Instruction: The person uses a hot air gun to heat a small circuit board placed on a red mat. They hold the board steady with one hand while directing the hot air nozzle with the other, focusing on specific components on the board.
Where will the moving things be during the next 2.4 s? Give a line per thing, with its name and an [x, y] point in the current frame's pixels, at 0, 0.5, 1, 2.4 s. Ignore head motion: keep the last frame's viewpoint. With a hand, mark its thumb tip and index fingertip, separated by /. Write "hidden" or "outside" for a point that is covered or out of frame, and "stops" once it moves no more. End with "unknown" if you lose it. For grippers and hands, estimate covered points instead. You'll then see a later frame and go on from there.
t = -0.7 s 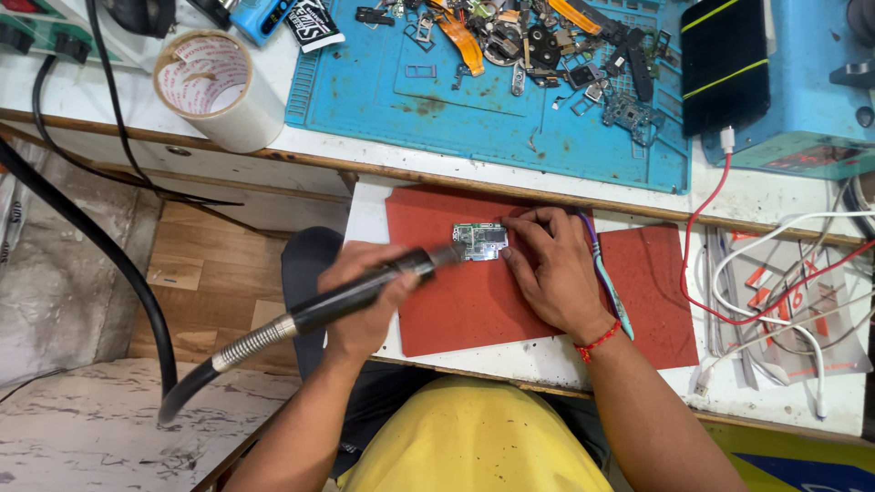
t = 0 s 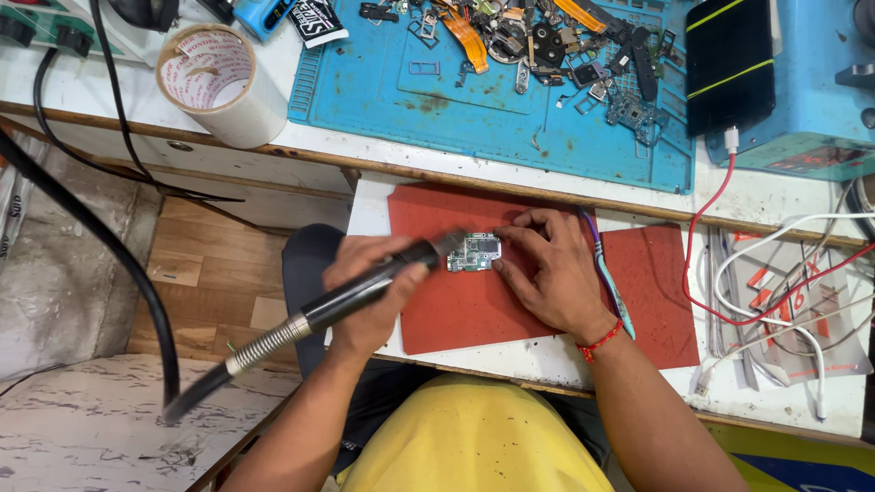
small circuit board: [474, 251] [470, 251] [484, 238] [483, 236]
left hand: [429, 276]/[414, 252] [435, 279]/[421, 254] [423, 272]/[406, 248] [415, 266]/[398, 244]
right hand: [500, 266]/[500, 232] [497, 263]/[495, 229] [512, 249]/[510, 219] [510, 247]/[507, 216]

